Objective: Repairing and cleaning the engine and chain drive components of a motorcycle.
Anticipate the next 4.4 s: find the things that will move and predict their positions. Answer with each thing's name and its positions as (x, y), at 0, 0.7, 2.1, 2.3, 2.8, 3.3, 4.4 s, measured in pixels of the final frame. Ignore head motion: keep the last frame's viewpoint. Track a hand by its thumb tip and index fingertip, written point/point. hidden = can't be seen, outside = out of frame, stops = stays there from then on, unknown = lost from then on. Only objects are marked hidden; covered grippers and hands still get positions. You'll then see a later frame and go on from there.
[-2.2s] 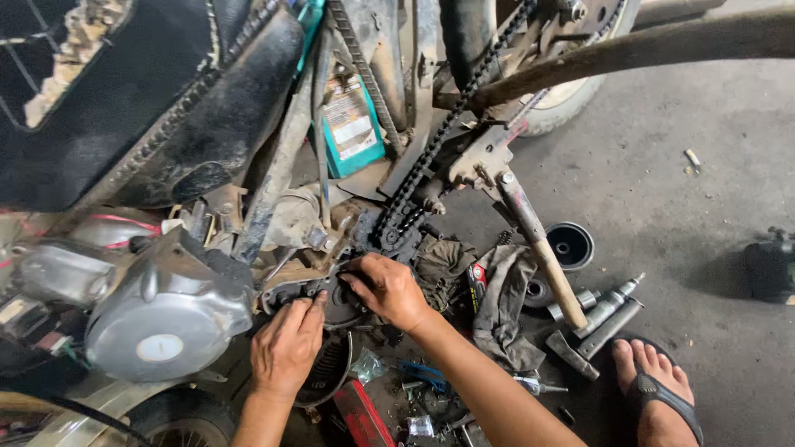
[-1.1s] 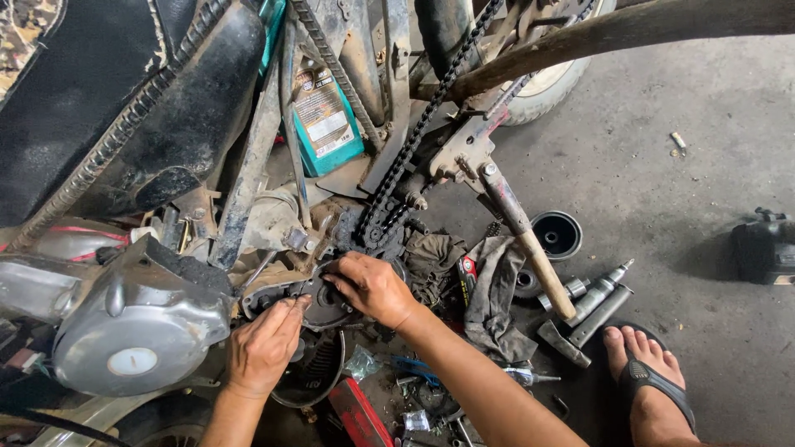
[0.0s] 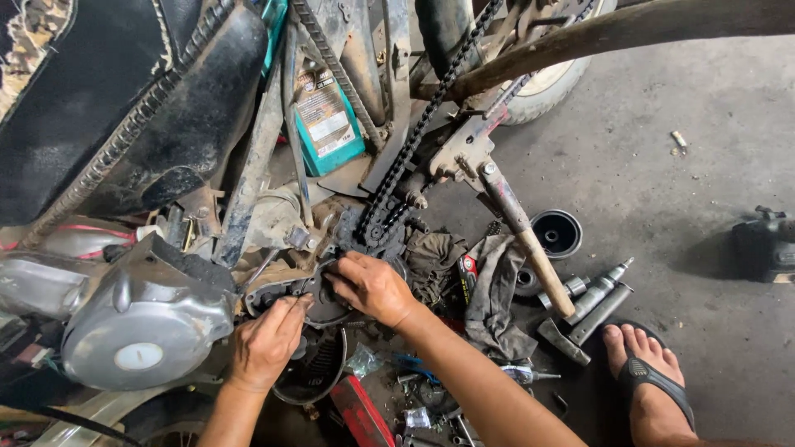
T-handle socket wrench: hidden hidden outside outside outside outside (365, 367)
left hand: (301, 305)/(307, 297) (304, 305)/(309, 294) outside outside (296, 394)/(290, 379) (298, 316)/(301, 300) (302, 313)/(308, 301)
right hand: (332, 284)/(339, 274) (333, 277)/(343, 272) outside outside (615, 332)/(625, 325) outside/(422, 440) (400, 375)/(403, 369)

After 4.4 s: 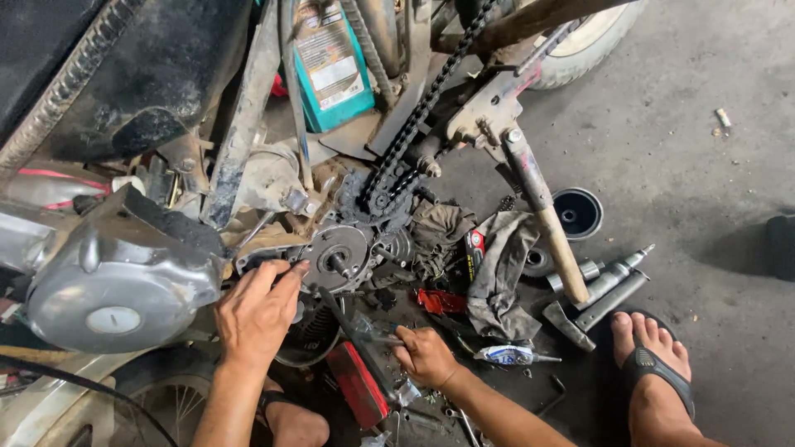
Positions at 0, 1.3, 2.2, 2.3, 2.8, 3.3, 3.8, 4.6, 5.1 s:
T-handle socket wrench: (356, 338) (337, 310) (381, 326) (389, 326) (373, 297) (336, 337) (334, 339) (367, 307) (368, 307)
left hand: (295, 275)/(303, 263) (289, 278)/(295, 265) (287, 277)/(293, 263) (287, 276)/(293, 264) (290, 276)/(294, 265) (293, 278)/(295, 255) (287, 279)/(280, 258) (295, 278)/(298, 269) (294, 278)/(295, 270)
right hand: (396, 347)/(400, 341) (387, 332)/(384, 322) (411, 326)/(410, 311) (412, 320)/(412, 321) (408, 321)/(409, 327) (398, 340)/(402, 339) (385, 339)/(393, 341) (406, 312)/(414, 328) (407, 325)/(419, 345)

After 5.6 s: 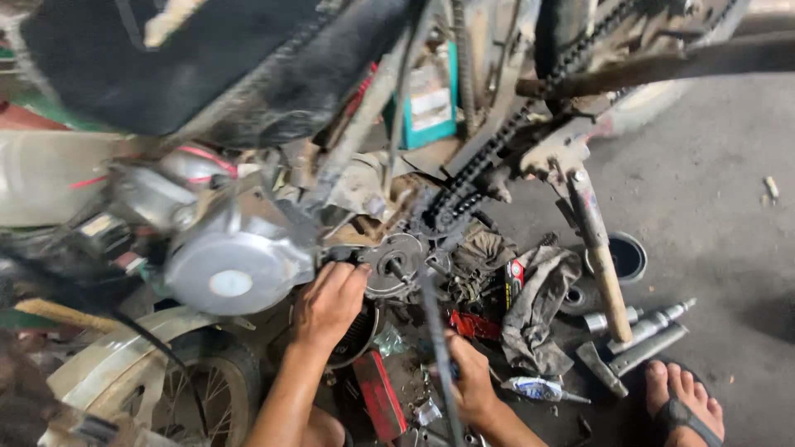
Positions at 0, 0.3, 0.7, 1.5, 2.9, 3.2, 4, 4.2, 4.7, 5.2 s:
T-handle socket wrench: (440, 348) (456, 296) (423, 313) (396, 302) (402, 312) (400, 300) (369, 335) (371, 355) (382, 339) (370, 336)
left hand: (359, 274)/(364, 267) (355, 278)/(356, 270) (343, 273)/(335, 272) (345, 267)/(337, 278) (347, 278)/(335, 286) (351, 276)/(336, 281) (364, 273)/(344, 278) (369, 269)/(352, 270) (372, 268)/(350, 279) (366, 268)/(343, 285)
right hand: (434, 365)/(444, 342) (472, 360)/(473, 353) (505, 373)/(516, 364) (515, 353)/(530, 344) (526, 348)/(536, 337) (528, 344)/(542, 338) (497, 366)/(514, 359) (510, 372)/(511, 360) (500, 368)/(521, 360) (493, 361)/(519, 357)

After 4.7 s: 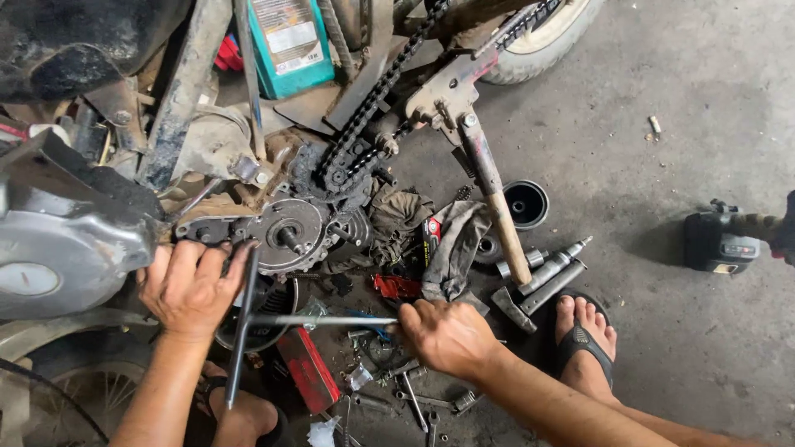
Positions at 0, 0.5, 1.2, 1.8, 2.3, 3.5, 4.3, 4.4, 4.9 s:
T-handle socket wrench: (267, 320) (252, 318) (249, 308) (304, 297) (367, 286) (327, 275) (374, 291) (423, 327) (328, 396)
left hand: (246, 245)/(221, 259) (237, 245)/(210, 268) (229, 247)/(206, 267) (232, 245)/(205, 269) (231, 246)/(205, 264) (222, 259)/(200, 270) (220, 257)/(194, 272) (216, 258)/(189, 273) (190, 302)/(149, 295)
right hand: (397, 330)/(418, 319) (386, 324)/(412, 316) (383, 322)/(410, 318) (403, 327)/(416, 315) (379, 342)/(383, 360) (349, 341)/(356, 362) (359, 362)/(361, 374) (370, 367)/(365, 378) (380, 375)/(383, 371)

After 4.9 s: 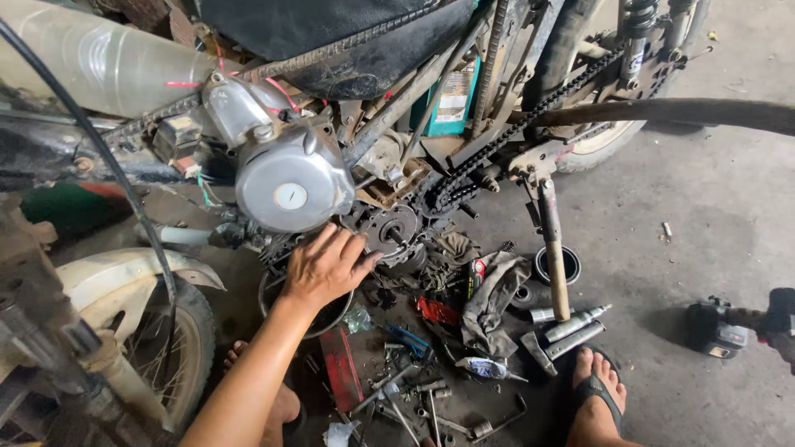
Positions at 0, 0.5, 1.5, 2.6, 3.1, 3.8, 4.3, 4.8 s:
small metal tube: hidden hidden (369, 368) (432, 342) (444, 344) (438, 345) (413, 325) (418, 321)
left hand: (377, 253)/(356, 241) (398, 400)/(403, 385) (384, 420)/(387, 401) (422, 354)/(416, 331) (439, 350)/(435, 337) (436, 353)/(437, 332) (386, 338)/(383, 324) (392, 333)/(388, 320)
right hand: (438, 380)/(437, 380) (444, 338)/(422, 339) (461, 288)/(456, 284) (422, 344)/(432, 322) (430, 345)/(437, 325) (429, 351)/(437, 324) (446, 342)/(443, 316) (440, 331)/(443, 310)

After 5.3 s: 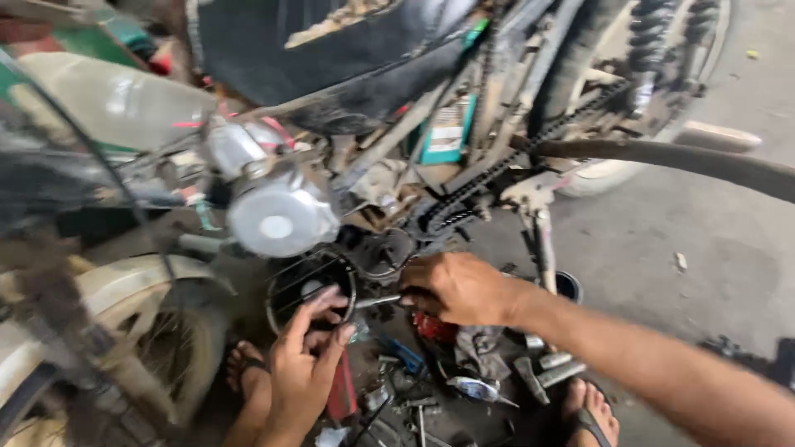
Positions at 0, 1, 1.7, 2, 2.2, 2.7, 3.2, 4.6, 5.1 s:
small metal tube: (378, 300) (497, 326) (482, 335) (478, 331) (491, 324) (480, 323) (485, 330) (536, 373) (560, 388)
grey cloth rag: (479, 348) (497, 301) (502, 302) (496, 300) (489, 299) (503, 303) (501, 306) (503, 325) (520, 343)
left hand: (349, 325)/(338, 297) (468, 340)/(465, 336) (477, 324)/(473, 320) (467, 320)/(462, 320) (460, 317)/(454, 314) (487, 328)/(478, 316) (494, 330)/(483, 318) (514, 351)/(514, 351) (471, 352)/(479, 351)
right hand: (411, 304)/(405, 285) (503, 345)/(504, 352) (493, 350)/(489, 354) (499, 347)/(501, 355) (501, 345)/(506, 342) (498, 341)/(495, 351) (498, 341)/(504, 347) (548, 389)/(545, 373) (568, 365)/(556, 366)

